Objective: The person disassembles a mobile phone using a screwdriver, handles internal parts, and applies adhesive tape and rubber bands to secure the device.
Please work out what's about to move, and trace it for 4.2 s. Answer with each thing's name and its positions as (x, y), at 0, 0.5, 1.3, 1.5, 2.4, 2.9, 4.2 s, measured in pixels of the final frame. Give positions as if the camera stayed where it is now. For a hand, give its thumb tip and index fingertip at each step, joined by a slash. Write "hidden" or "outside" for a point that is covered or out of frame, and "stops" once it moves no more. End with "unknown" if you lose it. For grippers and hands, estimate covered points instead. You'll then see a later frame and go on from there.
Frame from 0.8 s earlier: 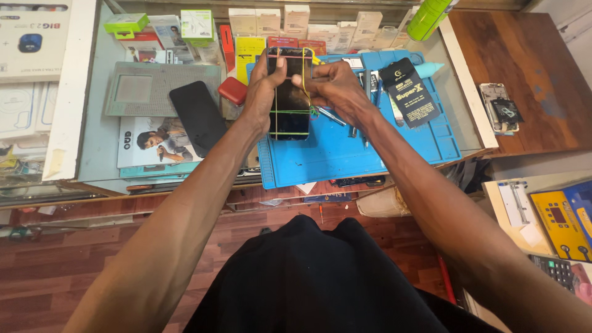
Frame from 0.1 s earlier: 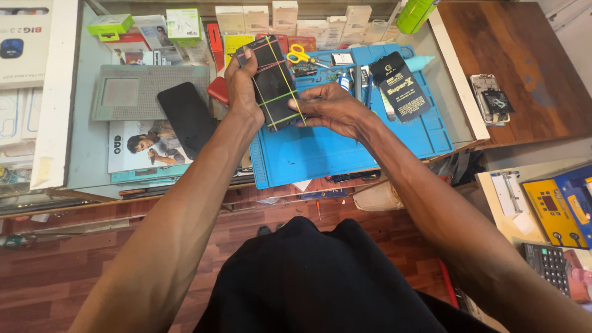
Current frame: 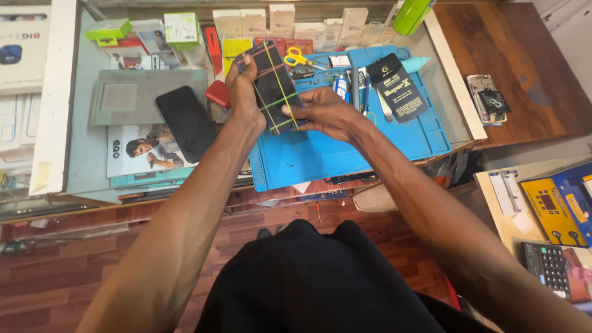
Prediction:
blue smartphone wrapped in rubber bands: (273, 88) (267, 87) (268, 98) (287, 110) (284, 106) stops
left hand: (248, 54)/(257, 55) (243, 58)/(237, 51) (227, 68)/(232, 66) (228, 60)/(274, 80) (257, 69)/(285, 77) stops
right hand: (286, 111)/(280, 109) (317, 84)/(321, 71) (304, 98)/(297, 95) (313, 79)/(301, 79) (306, 71)/(287, 78) stops

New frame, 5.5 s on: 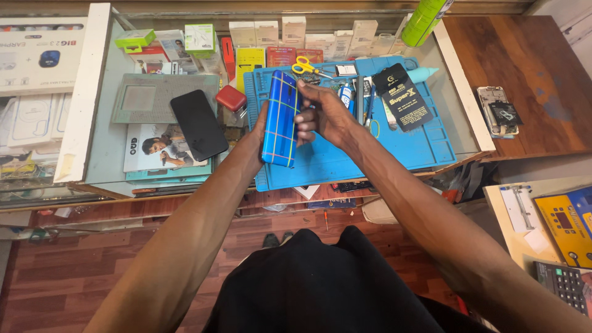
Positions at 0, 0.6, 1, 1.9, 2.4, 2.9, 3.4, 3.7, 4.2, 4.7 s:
blue smartphone wrapped in rubber bands: (281, 118) (294, 117) (292, 116) (273, 110) (276, 111) (281, 111) (282, 110) (282, 108) (282, 107) (297, 119)
left hand: (285, 92)/(302, 106) (268, 77)/(323, 92) (270, 75)/(324, 88) (250, 71)/(297, 85) (255, 71)/(302, 87) (259, 72)/(305, 86) (261, 69)/(308, 83) (260, 67)/(305, 83) (260, 66)/(305, 85) (289, 87)/(291, 105)
right hand: (302, 81)/(302, 96) (316, 76)/(312, 84) (321, 71)/(318, 84) (344, 54)/(343, 104) (342, 54)/(343, 104) (340, 56)/(342, 106) (341, 56)/(343, 106) (340, 53)/(344, 103) (336, 53)/(342, 103) (373, 10)/(364, 42)

